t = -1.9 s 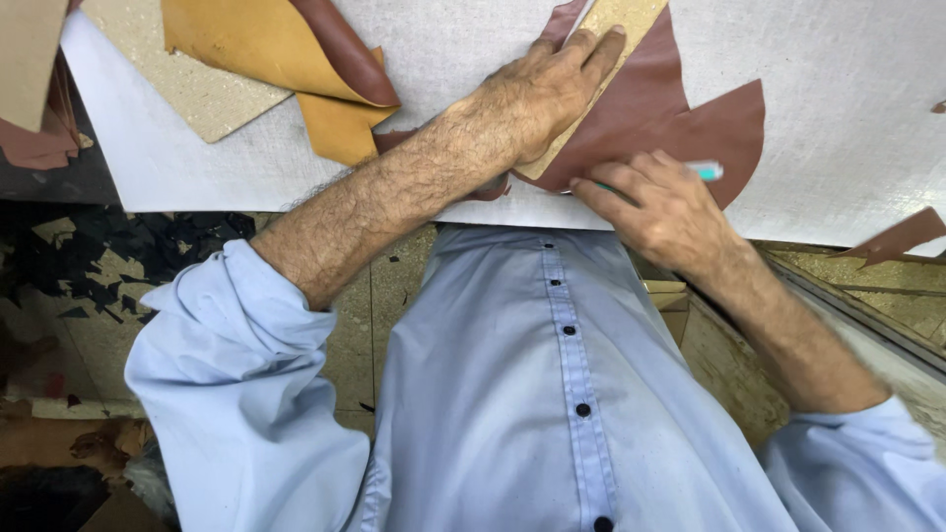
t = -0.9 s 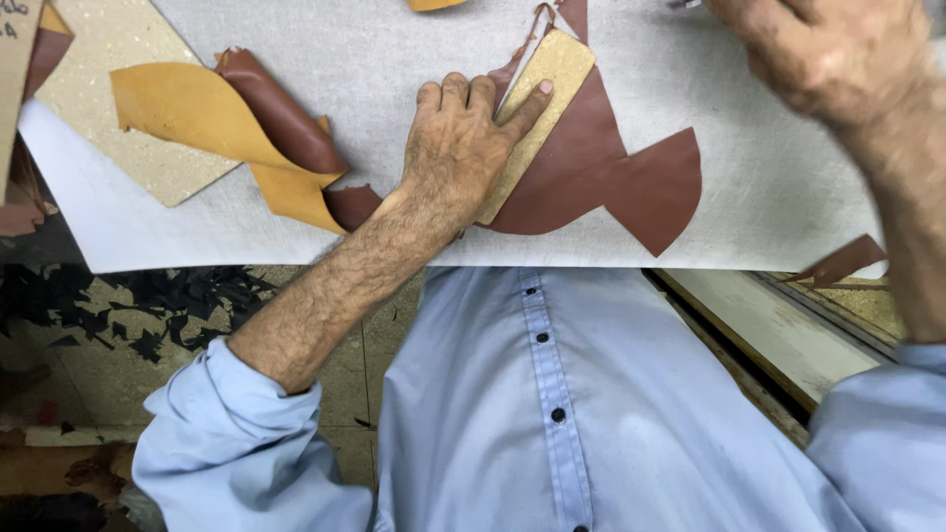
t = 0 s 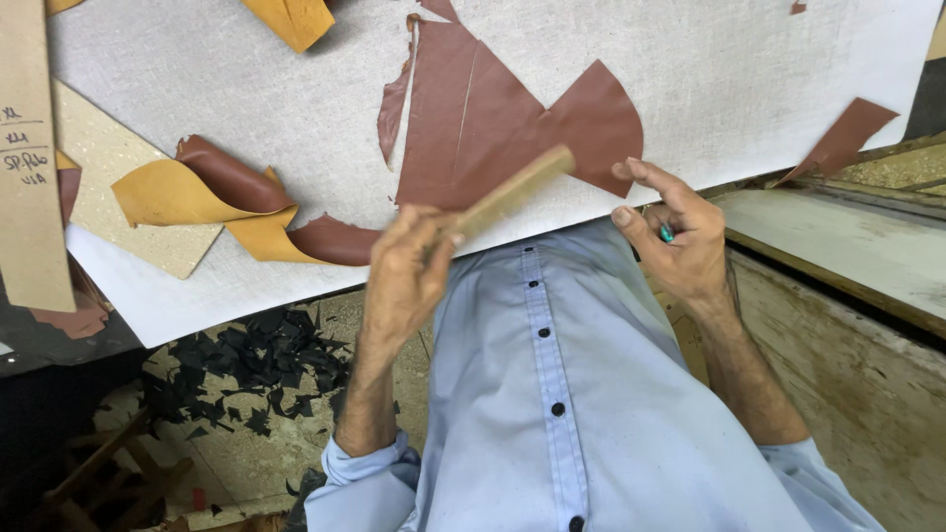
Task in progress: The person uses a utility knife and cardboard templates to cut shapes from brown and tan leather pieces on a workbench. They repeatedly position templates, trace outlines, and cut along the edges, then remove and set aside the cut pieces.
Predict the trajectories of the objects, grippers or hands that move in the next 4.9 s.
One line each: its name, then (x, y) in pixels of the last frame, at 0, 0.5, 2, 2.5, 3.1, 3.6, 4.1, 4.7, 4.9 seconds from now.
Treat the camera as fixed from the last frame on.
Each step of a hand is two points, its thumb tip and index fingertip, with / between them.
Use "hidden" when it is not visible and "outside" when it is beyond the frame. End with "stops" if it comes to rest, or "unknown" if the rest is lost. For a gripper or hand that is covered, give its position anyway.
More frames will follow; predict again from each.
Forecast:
teal utility knife: (665, 233) (692, 147) (721, 138) (596, 126) (717, 140) (570, 191) (882, 158) (639, 124) (642, 199)
small rounded yellowish template: (506, 198) (558, 152) (550, 139) (553, 140) (554, 137) (580, 138) stops
fan-shaped brown leather piece: (503, 130) (491, 110) (518, 112) (503, 101) (520, 172) (602, 174) (511, 187) (518, 175) (525, 175)
brown leather strip: (433, 115) (428, 119) (388, 106) stops
left hand: (454, 235)/(459, 225) (429, 163)/(397, 151) (591, 229)/(564, 160) (620, 268)/(591, 177) (575, 242)/(578, 167) (547, 144)/(599, 127) (512, 157)/(577, 133) (518, 159)/(579, 126) (536, 156)/(591, 125)
right hand: (620, 214)/(633, 173) (646, 133)/(647, 123) (725, 158)/(731, 117) (499, 143)/(484, 121) (723, 144)/(722, 138) (478, 201)/(470, 186) (763, 155)/(753, 145) (639, 155)/(649, 129) (636, 219)/(643, 200)

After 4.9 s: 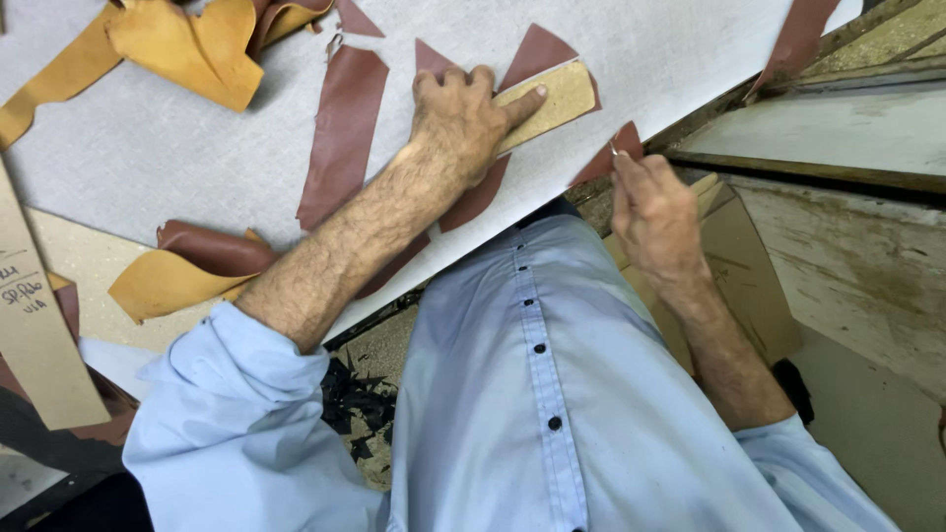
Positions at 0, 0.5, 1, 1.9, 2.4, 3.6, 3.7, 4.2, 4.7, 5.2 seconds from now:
teal utility knife: (615, 151) (623, 160) (631, 170) (600, 141) hidden (427, 230) (389, 236) (509, 270) outside (751, 107)
small rounded yellowish template: (535, 106) (559, 100) (527, 105) (379, 107) stops
fan-shaped brown leather piece: (495, 163) (522, 156) (574, 102) hidden hidden hidden hidden hidden hidden hidden
brown leather strip: (343, 133) (343, 133) (343, 133) (343, 133) (331, 115) (10, 381) stops
large brown leather piece with tan backing: (195, 269) (195, 269) (195, 269) (195, 269) (195, 269) (230, 261) (231, 263) (183, 234) outside outside
curved brown leather scrap: (476, 198) hidden hidden (427, 138) (476, 197) stops
left hand: (500, 141)/(543, 95) (520, 120)/(572, 83) (496, 155)/(512, 107) (536, 174)/(518, 108) (337, 178)/(267, 143) (254, 258)/(213, 225) (246, 229)/(230, 218) (161, 226)/(93, 229) outside (447, 118)/(445, 51)
right hand: (615, 172)/(616, 151) (453, 193)/(450, 174) (599, 150)/(621, 121) (565, 142)/(569, 130) (364, 66)/outside (395, 235)/(365, 187) (363, 265)/(327, 184) (515, 312)/(458, 292) outside (741, 84)/(746, 67)

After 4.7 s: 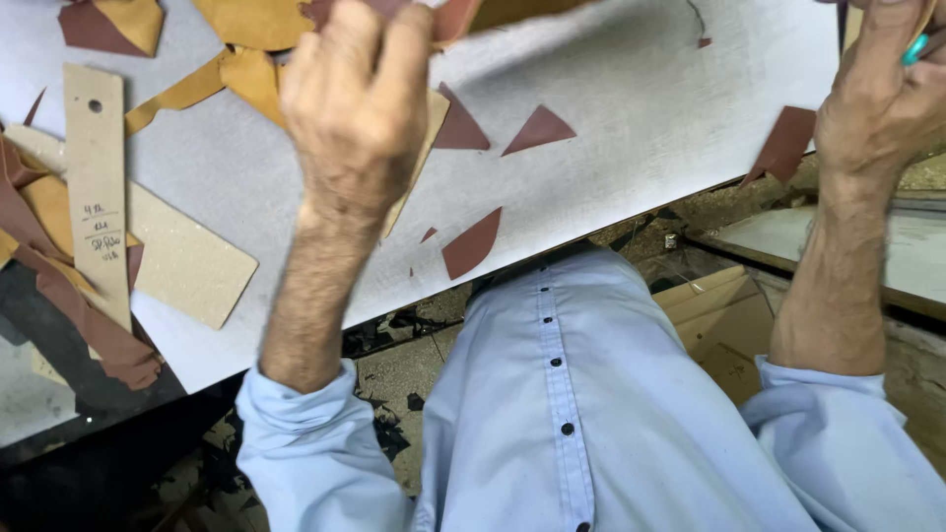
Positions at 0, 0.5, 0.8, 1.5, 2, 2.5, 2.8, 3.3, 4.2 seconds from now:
teal utility knife: (913, 49) (751, 211) (640, 180) (741, 59) (648, 192) (789, 247) (690, 186) (600, 185) (619, 172)
small rounded yellowish template: (421, 145) (421, 145) (387, 124) (302, 159) stops
large brown leather piece with tan backing: (495, 15) (619, 66) (596, 74) (583, 75) (582, 106) (721, 208) (679, 100) (461, 149) (469, 176)
curved brown leather scrap: (471, 244) (471, 244) (471, 244) (471, 244) (513, 291) hidden hidden hidden hidden
left hand: (408, 32)/(411, 14) (467, 174)/(474, 121) (400, 152)/(376, 93) (436, 154)/(423, 158) (503, 300)/(483, 234) (556, 321)/(510, 190) (515, 229)/(525, 214) (348, 249)/(335, 219) (511, 219)/(443, 153)
right hand: (893, 9)/(841, 3) (743, 188)/(749, 174) (622, 168)/(628, 147) (710, 62)/(736, 34) (619, 198)/(629, 204) (763, 270)/(726, 245) (692, 111)/(679, 101) (559, 175)/(574, 178) (588, 158)/(598, 131)

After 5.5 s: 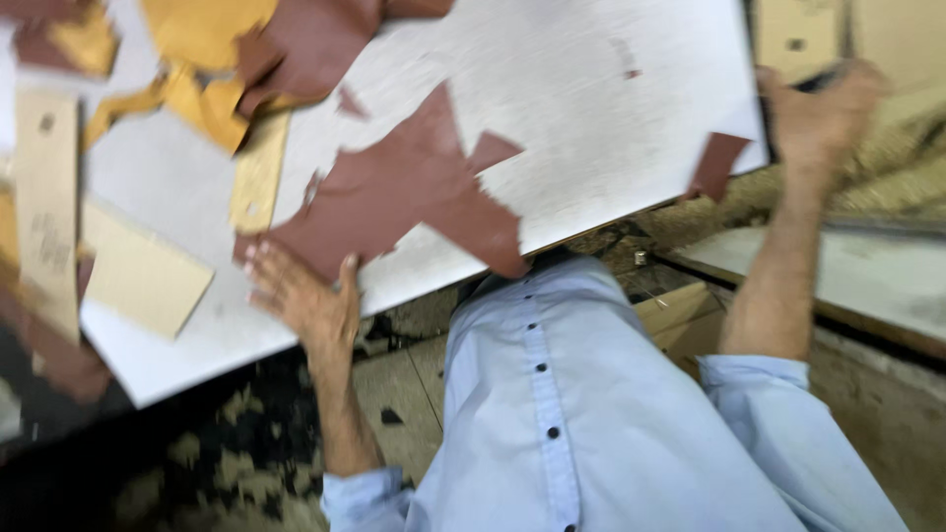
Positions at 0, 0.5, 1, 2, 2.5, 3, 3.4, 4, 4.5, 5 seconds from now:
teal utility knife: hidden hidden (807, 197) (658, 173) (737, 119) (823, 61) (898, 11) (663, 165) (507, 266) (555, 306)
large brown leather piece with tan backing: (392, 192) (412, 196) stops
short cardboard template with handwriting: hidden hidden hidden (378, 206) (378, 208) (371, 205) (371, 205) (371, 205) (358, 216) (369, 211)
long plain cardboard template with hole: hidden hidden hidden hidden hidden hidden hidden hidden (464, 180) (559, 212)
wide cardboard template with hole: hidden hidden hidden hidden (882, 4) outside outside outside hidden hidden
left hand: (354, 258)/(264, 247) (380, 297)/(313, 288) (420, 250)/(404, 239) (361, 288)/(315, 256) (458, 212)/(427, 162) outside outside (502, 216)/(482, 198) (358, 277)/(303, 251) (309, 251)/(319, 251)
right hand: (759, 67)/(844, 55) (730, 98)/(746, 82) (780, 126)/(789, 112) (639, 158)/(649, 137) outside outside (876, 0)/outside (776, 53)/(810, 41) (480, 262)/(479, 251) (527, 286)/(531, 271)

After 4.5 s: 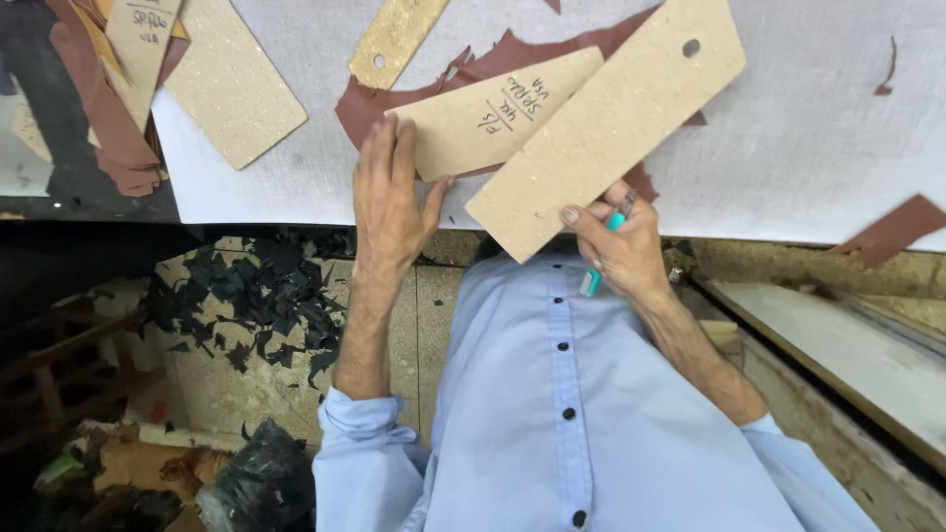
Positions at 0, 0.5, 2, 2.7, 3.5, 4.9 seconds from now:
teal utility knife: (606, 236) (637, 297) (648, 197) (641, 208) (758, 136) (667, 192)
short cardboard template with handwriting: (488, 115) (507, 115) (809, 76) stops
long plain cardboard template with hole: (609, 126) (695, 206) (515, 112) (529, 115) (508, 119) (533, 117)
left hand: (449, 179)/(410, 126) (423, 130)/(429, 134) (421, 185)/(400, 155) (417, 190)/(413, 177) (403, 190)/(400, 183) (418, 187)/(416, 176)
right hand: (581, 219)/(583, 208) (617, 265)/(627, 252) (624, 177)/(646, 131) (620, 196)/(639, 141) (754, 118)/(750, 120) (652, 176)/(668, 146)

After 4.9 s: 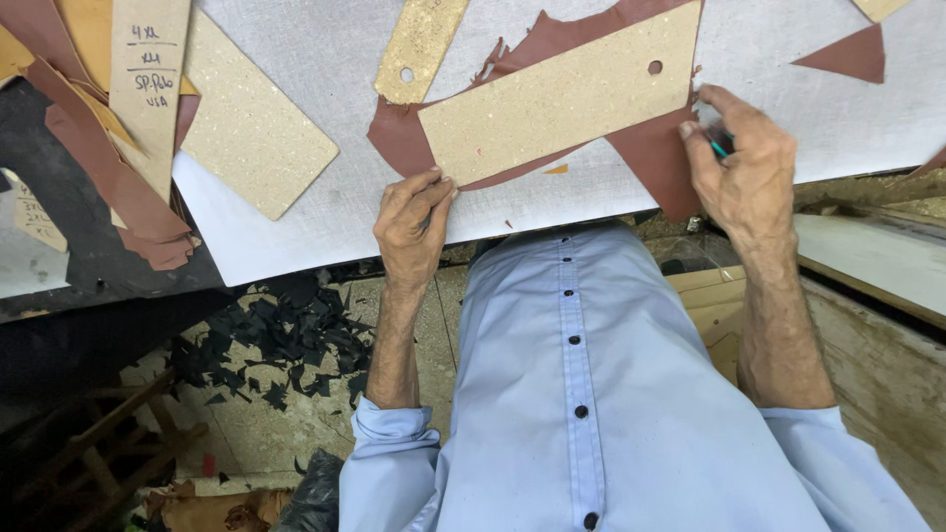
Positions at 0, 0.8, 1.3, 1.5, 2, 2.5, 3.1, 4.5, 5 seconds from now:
teal utility knife: (717, 145) (701, 120) (572, 170) (571, 172) (758, 100) (687, 7) (687, 129) hidden (562, 101)
long plain cardboard template with hole: (562, 96) (567, 95) (597, 93) (573, 102) (550, 99) (534, 101) (541, 103) (598, 101) (600, 116)
left hand: (452, 195)/(449, 184) (442, 182)/(444, 159) (508, 120)/(595, 58) (504, 132)/(578, 69) (503, 139)/(566, 76) (577, 148)/(648, 44) (584, 137)/(652, 34) (632, 245)/(605, 143) (623, 253)/(582, 172)
right hand: (697, 132)/(709, 97) (712, 135)/(706, 96) (489, 202)/(475, 192) (502, 210)/(488, 196) (751, 103)/(760, 83) (696, 50)/(703, 15) (691, 148)/(695, 121) (501, 108)/(466, 92) (470, 138)/(452, 123)

